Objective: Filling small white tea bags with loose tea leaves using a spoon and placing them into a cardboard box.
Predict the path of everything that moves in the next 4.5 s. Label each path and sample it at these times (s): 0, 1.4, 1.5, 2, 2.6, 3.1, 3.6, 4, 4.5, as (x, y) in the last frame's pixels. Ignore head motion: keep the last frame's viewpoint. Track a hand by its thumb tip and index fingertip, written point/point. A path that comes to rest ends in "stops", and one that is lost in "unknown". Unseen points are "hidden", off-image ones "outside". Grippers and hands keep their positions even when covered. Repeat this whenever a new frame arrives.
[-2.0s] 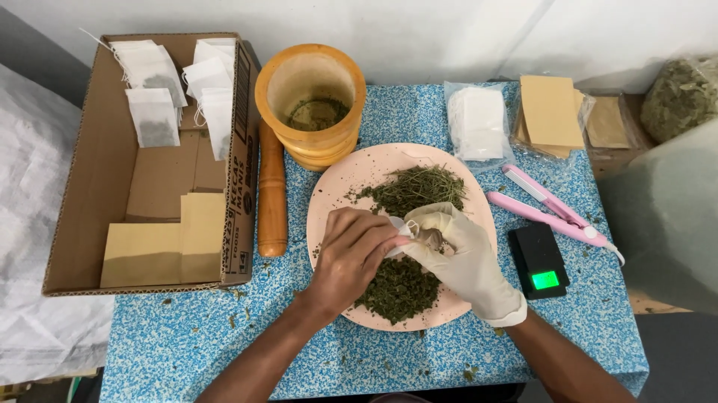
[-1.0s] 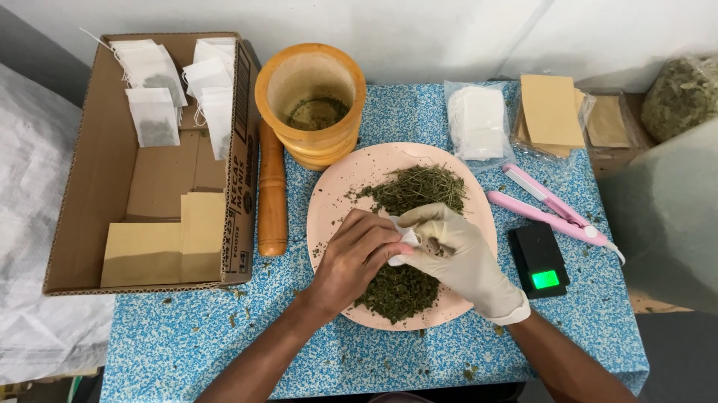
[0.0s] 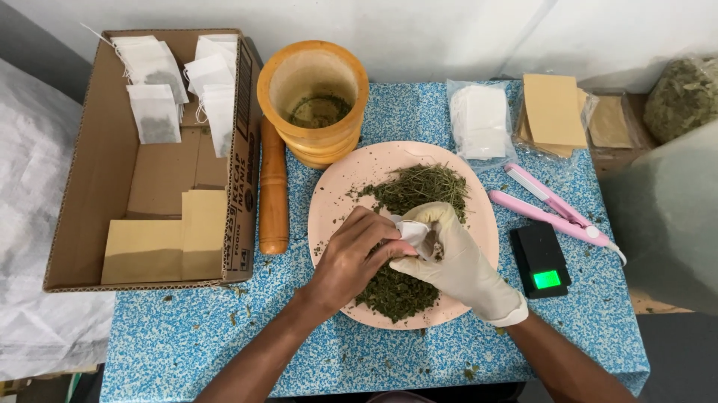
white drawstring tea bag: (411, 235) (422, 252) (420, 245) (405, 237) (401, 229) (398, 232) (398, 237) (397, 233) (399, 239)
left hand: (415, 248)/(402, 241) (409, 255)/(413, 252) (401, 250)/(410, 246) (397, 232)/(410, 227) (394, 226)/(393, 220) (397, 233)/(394, 225) (393, 232)/(405, 226) (402, 255)/(401, 207) (402, 257)/(406, 220)
right hand: (393, 257)/(411, 227) (411, 235)/(409, 226) (416, 227)/(414, 206) (406, 246)/(409, 235) (418, 236)/(416, 220) (419, 237)/(412, 224) (410, 243)/(405, 231) (414, 244)/(404, 227) (419, 245)/(409, 234)

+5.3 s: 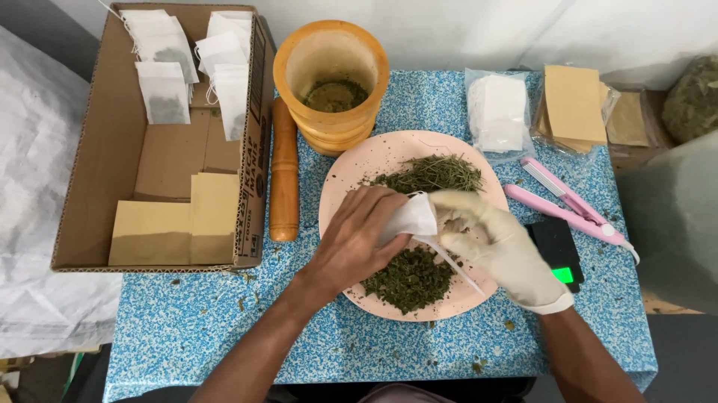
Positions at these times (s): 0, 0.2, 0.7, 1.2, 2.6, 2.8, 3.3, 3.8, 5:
white drawstring tea bag: (408, 219) (398, 207) (382, 187) (376, 195) (399, 228) (404, 232) (402, 228) (402, 221) (383, 205)
white plastic spoon: (450, 261) (450, 261) (448, 234) (449, 221) (491, 210) (493, 205) (475, 207) (459, 256) (452, 203)
left hand: (406, 237)/(409, 201) (397, 228)/(393, 192) (388, 204)/(381, 172) (378, 211)/(372, 181) (410, 247)/(403, 214) (412, 253)/(407, 218) (410, 251)/(405, 207) (404, 242)/(397, 200) (393, 220)/(378, 183)
right hand: (440, 237)/(430, 196) (449, 234)/(450, 203) (452, 249)/(442, 231) (459, 258)/(441, 230) (513, 185)/(499, 193) (519, 182)/(507, 192) (474, 195)/(464, 200) (450, 244)/(430, 234) (462, 185)/(447, 192)

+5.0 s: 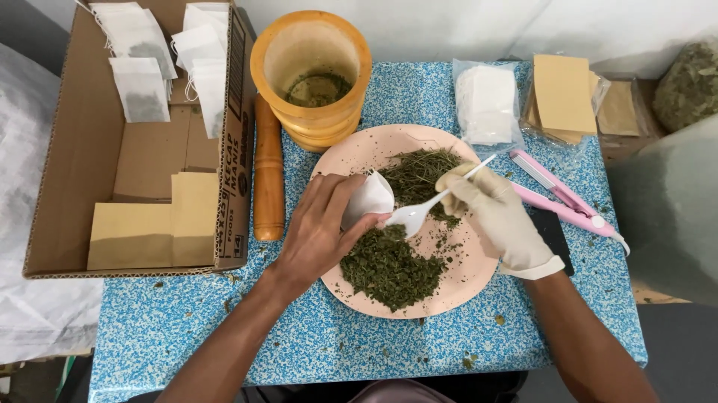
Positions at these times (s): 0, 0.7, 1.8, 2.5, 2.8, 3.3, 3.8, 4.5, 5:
white drawstring tea bag: (368, 200) (383, 218) (362, 193) (359, 194) (359, 195) (369, 211) (380, 220) (379, 217) (380, 213)
white plastic spoon: (439, 197) (466, 186) (456, 189) (411, 209) (417, 209) (465, 182) (455, 196) (436, 239) (443, 247)
left hand: (379, 216)/(362, 179) (391, 237)/(386, 197) (372, 211)/(359, 172) (369, 208)/(356, 172) (369, 210)/(356, 176) (376, 229)/(368, 190) (389, 238)/(383, 201) (382, 231)/(381, 195) (383, 228)/(379, 191)
right hand: (449, 179)/(435, 186) (483, 171)/(469, 179) (474, 184)/(458, 185) (422, 199)/(409, 197) (428, 194)/(415, 194) (491, 160)/(477, 170) (472, 182)/(455, 187) (429, 237)/(426, 230) (445, 254)/(441, 241)

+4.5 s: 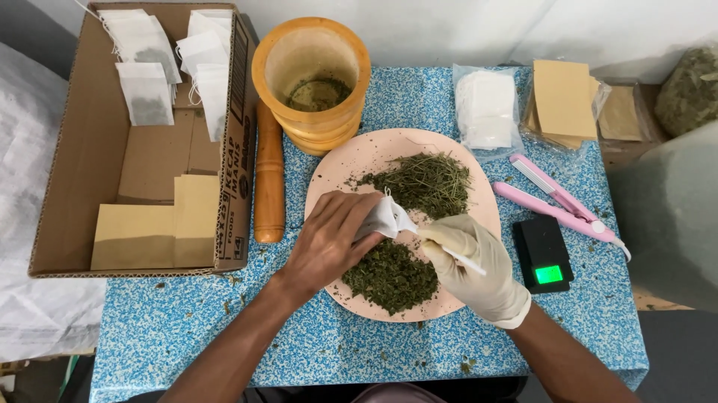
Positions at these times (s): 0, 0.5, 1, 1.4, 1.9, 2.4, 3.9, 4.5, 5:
white drawstring tea bag: (378, 219) (379, 215) (369, 199) (370, 200) (371, 201) (371, 202) (381, 218) (372, 206) (368, 203)
white plastic spoon: (434, 242) (441, 250) (444, 196) (433, 210) (446, 195) (430, 211) (449, 230) (453, 200) (422, 213)
left hand: (382, 234)/(381, 198) (383, 231)/(378, 193) (371, 214)/(366, 182) (370, 216)/(368, 185) (373, 218)/(367, 182) (374, 219)/(366, 182) (385, 234)/(383, 197) (375, 221)/(368, 188) (372, 220)/(365, 186)
right hand: (428, 241)/(425, 233) (443, 257)/(440, 244) (463, 186)/(442, 192) (451, 191)/(432, 204) (466, 179)/(443, 189) (443, 193)/(425, 208) (457, 225)/(444, 219) (475, 196)/(451, 196) (436, 199)/(418, 206)

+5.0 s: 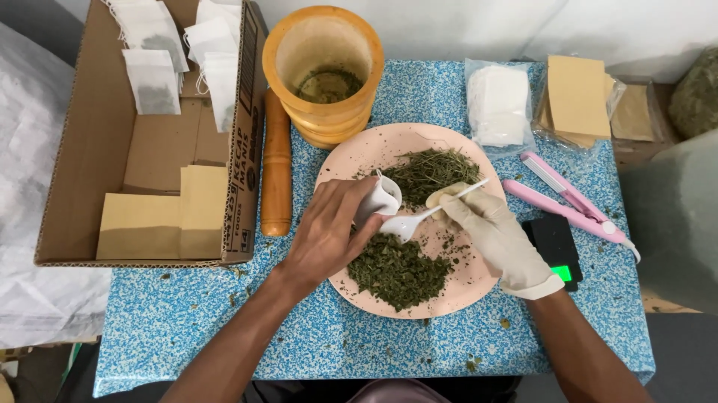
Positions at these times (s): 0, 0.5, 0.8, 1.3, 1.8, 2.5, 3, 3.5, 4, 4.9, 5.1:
white drawstring tea bag: (379, 198) (379, 202) (381, 208) (388, 220) (389, 217) (376, 200) (378, 201) (379, 205) (383, 208) (376, 197) (372, 193)
white plastic spoon: (432, 209) (459, 201) (484, 194) (481, 188) (450, 237) (453, 193) (431, 219) (472, 200) (465, 205) (478, 191) (441, 222)
left hand: (382, 216)/(376, 181) (384, 218)/(375, 180) (388, 228)/(383, 184) (393, 240)/(392, 195) (399, 238)/(393, 192) (384, 216)/(377, 180) (384, 217)/(376, 181) (388, 225)/(379, 182) (392, 225)/(384, 185) (386, 213)/(375, 178) (383, 210)/(372, 175)
right hand: (447, 196)/(428, 203) (479, 180)/(457, 191) (511, 169)/(492, 181) (511, 168)/(488, 176) (460, 237)/(444, 228) (475, 186)/(450, 188) (444, 205)/(424, 214) (497, 179)/(473, 188) (489, 201)/(466, 200) (491, 193)/(479, 187) (448, 225)/(440, 230)

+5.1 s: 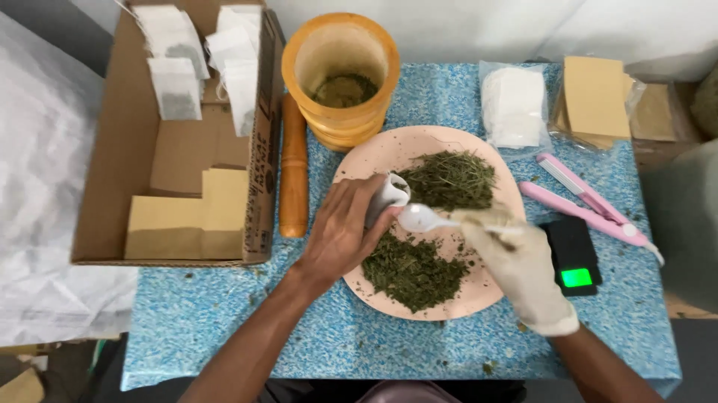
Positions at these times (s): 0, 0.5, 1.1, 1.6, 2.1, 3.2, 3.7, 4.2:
white drawstring tea bag: (388, 195) (389, 197) (406, 212) (408, 208) (406, 209) (419, 216) stops
white plastic spoon: (458, 224) (441, 269) stops
left hand: (399, 212)/(388, 177) (400, 217)/(386, 184) (414, 234)/(407, 195) (392, 204)/(393, 209) (390, 201)/(388, 213) (405, 220)/(400, 221) (406, 222)/(398, 226) (400, 216)/(396, 223)
right hand: (465, 227)/(456, 231) (460, 322)/(447, 250) (422, 214)/(421, 206) (422, 197)/(417, 174) (414, 209)/(404, 200) (410, 225)/(417, 206) (407, 225)/(407, 204) (407, 221)/(409, 203)

